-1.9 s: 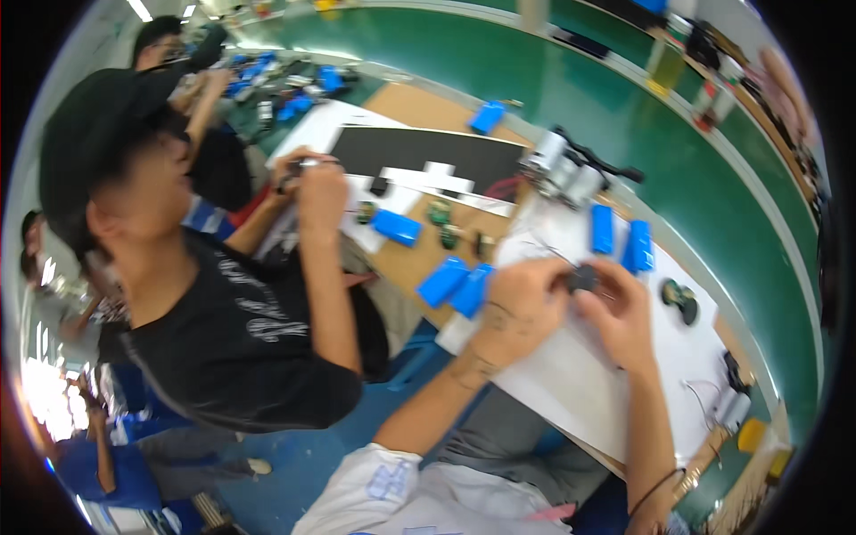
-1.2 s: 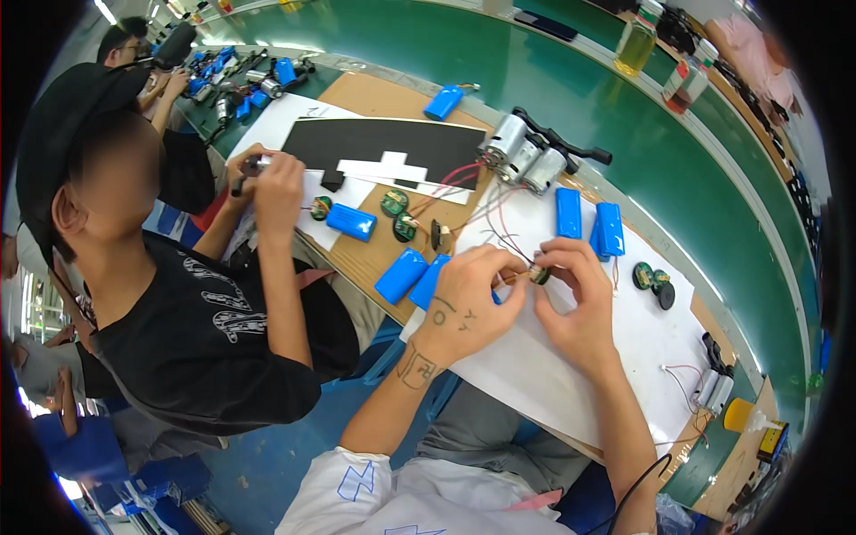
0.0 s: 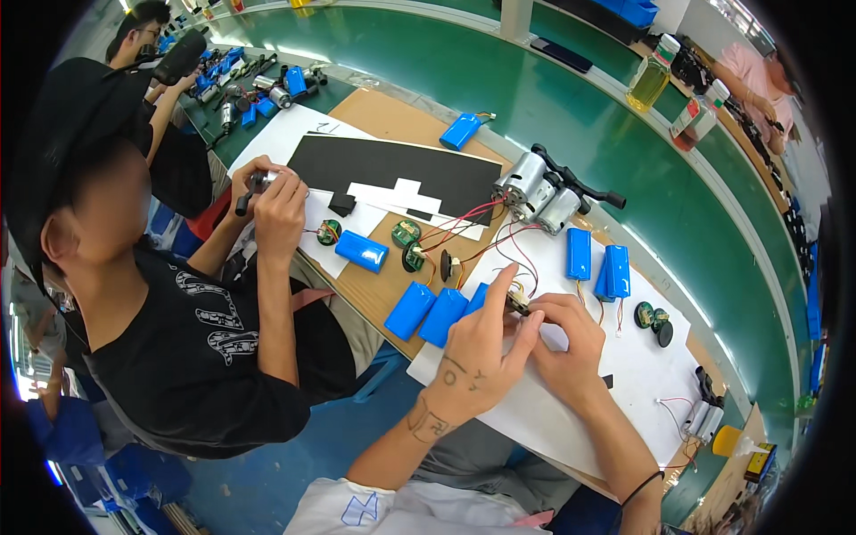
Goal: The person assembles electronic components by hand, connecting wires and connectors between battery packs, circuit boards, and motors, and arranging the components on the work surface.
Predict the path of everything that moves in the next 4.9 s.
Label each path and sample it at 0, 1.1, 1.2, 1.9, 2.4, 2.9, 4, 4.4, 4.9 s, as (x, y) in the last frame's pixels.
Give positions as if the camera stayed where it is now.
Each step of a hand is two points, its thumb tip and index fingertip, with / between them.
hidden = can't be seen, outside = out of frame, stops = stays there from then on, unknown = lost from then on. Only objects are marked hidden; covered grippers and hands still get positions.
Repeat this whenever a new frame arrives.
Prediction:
round green circuit board with black back: (518, 305) (514, 278) (512, 286) (516, 324) (512, 331) (509, 325) (495, 373) (545, 390) (552, 380)
blue battery pack: (477, 300) (477, 300) (477, 300) (477, 300) (477, 300) (477, 300) (479, 343) (533, 364) (577, 349)
left hand: (531, 324)/(516, 280) (534, 305)/(507, 279) (526, 307)/(497, 280) (529, 335)/(514, 302) (513, 344)/(501, 308) (510, 339)/(497, 298) (481, 348)/(499, 374) (558, 410)/(551, 380) (551, 403)/(568, 359)
right hand: (529, 322)/(534, 309) (540, 266)/(531, 280) (537, 271)/(529, 285) (535, 326)/(528, 317) (523, 331)/(520, 331) (524, 325)/(526, 324) (512, 389)/(504, 364) (556, 405)/(552, 387) (569, 388)/(567, 376)

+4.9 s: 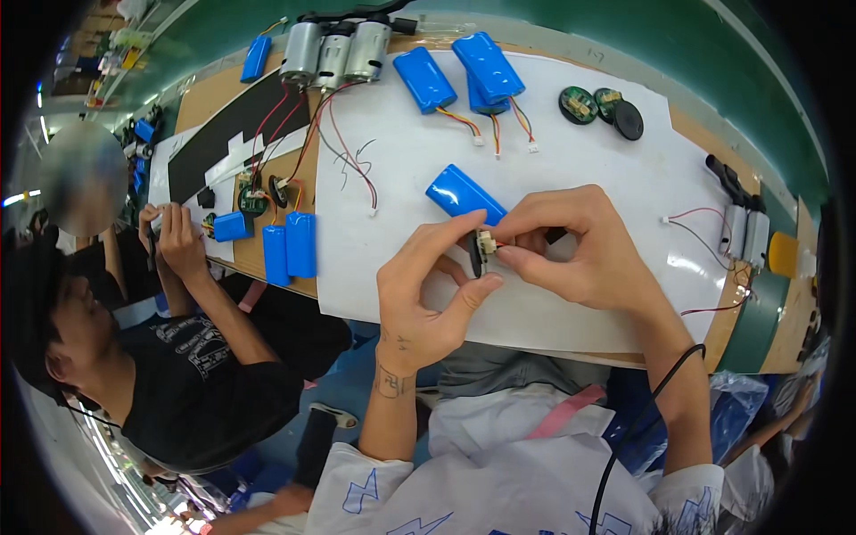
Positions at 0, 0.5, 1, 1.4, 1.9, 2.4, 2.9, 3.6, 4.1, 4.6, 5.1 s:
round green circuit board with black back: (479, 251) (463, 266) (475, 275) (440, 270) (420, 225) (410, 240) (410, 247) (416, 248) (397, 233) (414, 242) (478, 231)
blue battery pack: (465, 198) (465, 198) (465, 198) (466, 221) (447, 224) (447, 224) (456, 225) (463, 215) (475, 205) (502, 52) (483, 52)
left hand: (498, 280)/(485, 216) (477, 283)/(466, 227) (481, 292)/(473, 244) (457, 289)/(448, 243) (438, 239)/(430, 190) (433, 239)/(424, 214) (435, 235)/(430, 219) (444, 239)/(443, 222) (431, 231)/(415, 205) (440, 236)/(429, 217) (469, 233)/(481, 196)
right hand: (510, 254)/(499, 239) (485, 270)/(482, 255) (498, 272)/(497, 259) (516, 270)/(511, 258) (542, 230)/(530, 205) (635, 70)/outside (465, 218)/(435, 182) (514, 154)/(493, 118) (489, 231)/(489, 186) (495, 73)/(512, 38) (502, 255)/(510, 200)

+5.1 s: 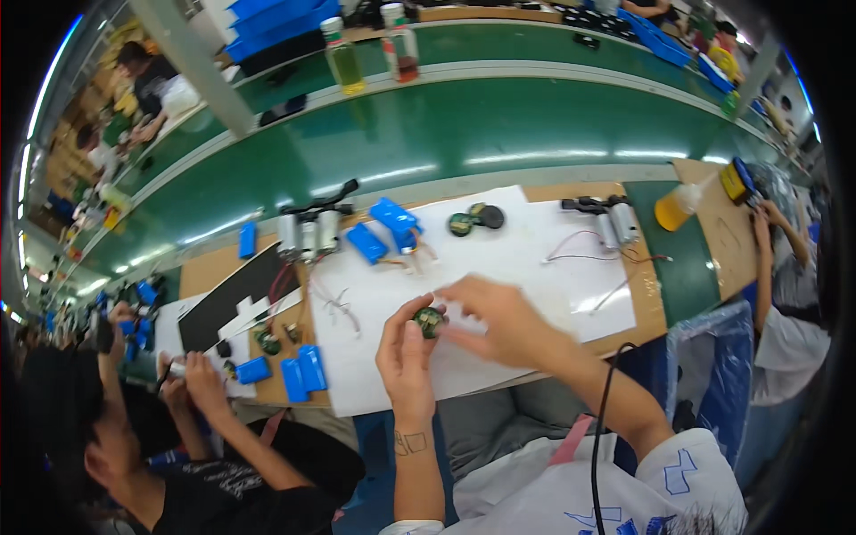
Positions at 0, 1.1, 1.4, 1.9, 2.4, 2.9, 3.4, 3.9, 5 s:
round green circuit board with black back: (428, 321) (497, 214) stops
silver motor with black crank arm: (329, 230) (329, 230) (333, 230) (340, 231) (237, 230) (524, 309) (533, 290) (523, 286) (516, 279)
round green circuit board with black back: (292, 333) hidden hidden hidden (306, 319) (393, 350) (410, 355) (422, 358) (435, 362)
blue battery pack: (312, 368) (312, 368) (312, 368) (312, 368) (331, 365) (352, 365) (366, 364) (379, 369) (421, 370)
left hand: (423, 324)/(424, 302) (325, 250)/(313, 246) (350, 221)/(332, 213) (356, 215)/(336, 217) (222, 182)/(233, 180) (538, 320)/(515, 274) (450, 360)/(437, 333) (431, 366)/(422, 337) (432, 375)/(418, 345)
right hand: (449, 332)/(440, 296) (513, 225)/(508, 198) (510, 228)/(501, 202) (511, 230)/(506, 203) (491, 250)/(479, 227) (533, 312)/(527, 257) (560, 267)/(563, 241) (544, 267)/(538, 250) (445, 359)/(442, 360)

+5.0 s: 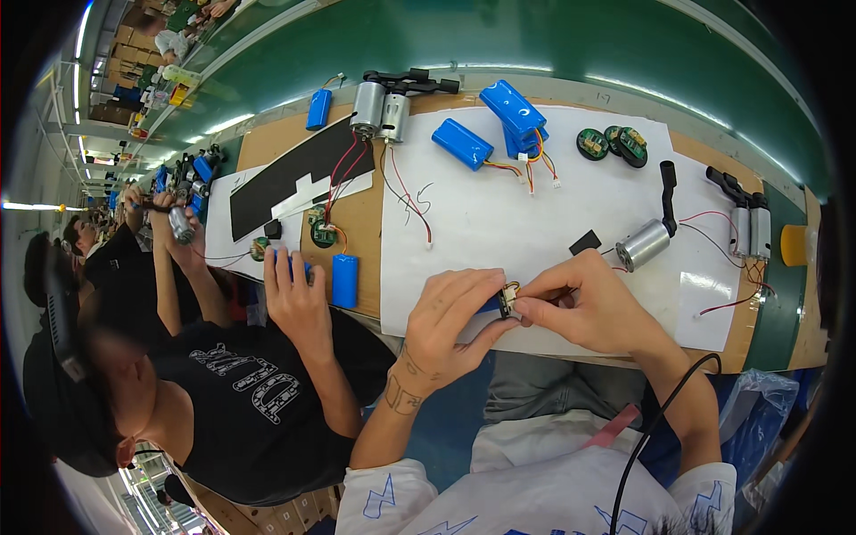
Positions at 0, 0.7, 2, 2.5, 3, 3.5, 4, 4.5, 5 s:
silver motor with black crank arm: (643, 245) (643, 245) (643, 245) (643, 245) (643, 245) (643, 245) (643, 245) (643, 245) (624, 231)
round green circuit board with black back: (508, 300) (511, 299) (486, 276) (486, 282) (465, 262) (436, 235) (600, 186) (607, 175) (607, 175)
blue battery pack: (490, 304) (448, 291) (470, 315) (470, 315) (470, 315) (470, 315) (474, 306) (479, 296) (453, 304)
left hand: (501, 316)/(497, 280) (504, 311)/(506, 277) (492, 301)/(493, 252) (490, 305)/(489, 256) (466, 281)/(461, 236) (433, 229)/(431, 204) (596, 187)/(585, 151) (498, 268)/(496, 242) (475, 310)/(448, 277)
right hand: (524, 307)/(519, 305) (528, 313)/(527, 317) (503, 280)/(504, 270) (504, 287)/(511, 280) (500, 284)/(502, 267) (626, 284)/(633, 262) (636, 282)/(642, 270) (712, 331)/(730, 308) (603, 239)/(622, 202)

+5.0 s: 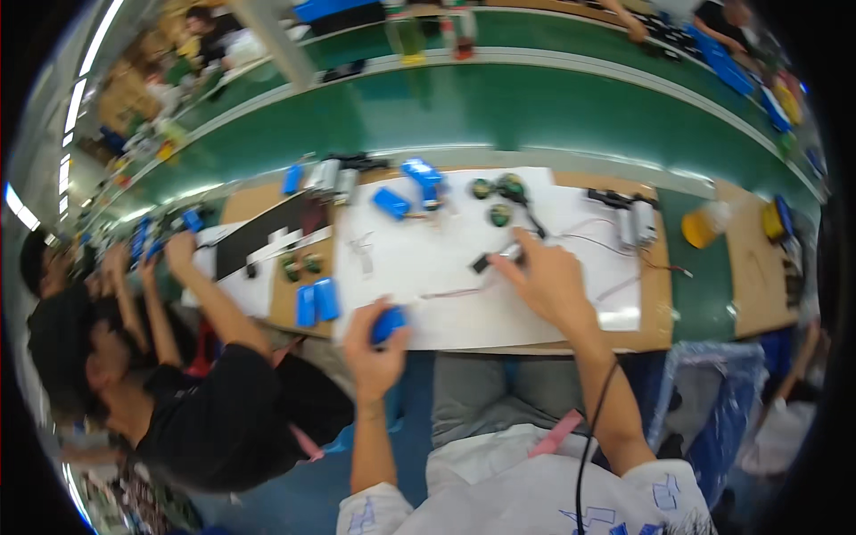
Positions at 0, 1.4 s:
silver motor with black crank arm: (515, 251) (624, 229)
right hand: (498, 260)/(514, 233) (625, 255)/(614, 208)

